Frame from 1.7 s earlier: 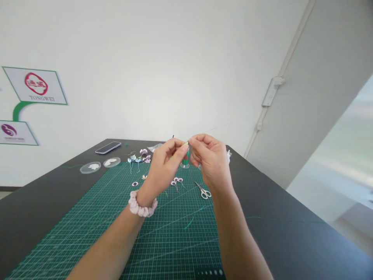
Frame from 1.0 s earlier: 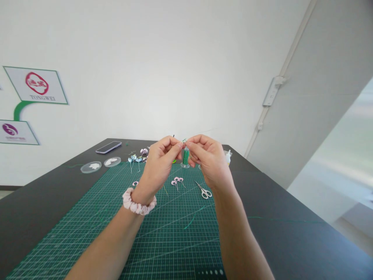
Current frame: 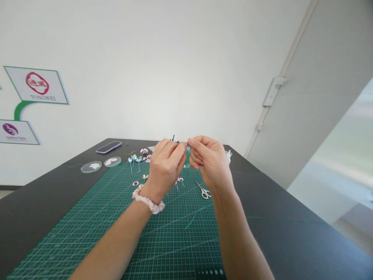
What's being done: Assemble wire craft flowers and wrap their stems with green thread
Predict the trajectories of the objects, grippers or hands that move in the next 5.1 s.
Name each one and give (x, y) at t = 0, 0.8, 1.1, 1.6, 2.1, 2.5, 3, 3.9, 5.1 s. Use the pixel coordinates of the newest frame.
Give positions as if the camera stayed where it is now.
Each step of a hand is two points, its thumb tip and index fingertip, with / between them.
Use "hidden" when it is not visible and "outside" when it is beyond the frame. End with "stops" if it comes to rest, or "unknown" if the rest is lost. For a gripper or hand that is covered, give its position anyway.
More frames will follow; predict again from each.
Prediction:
left hand: (184, 149)/(190, 150) (187, 146)/(184, 156) (183, 144)/(182, 154) (182, 146)/(182, 155) (184, 148)/(185, 158) (189, 147)/(189, 152) (187, 144)/(184, 157) stops

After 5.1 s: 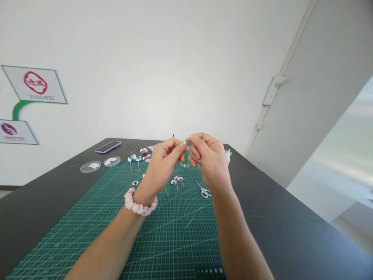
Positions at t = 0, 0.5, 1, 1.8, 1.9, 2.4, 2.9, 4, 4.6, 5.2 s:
right hand: (189, 134)/(190, 144) (186, 140)/(186, 147) (185, 141)/(189, 148) (185, 139)/(186, 146) (185, 139)/(186, 144) (184, 138)/(189, 147) (185, 138)/(190, 146) (186, 140)/(189, 147) stops

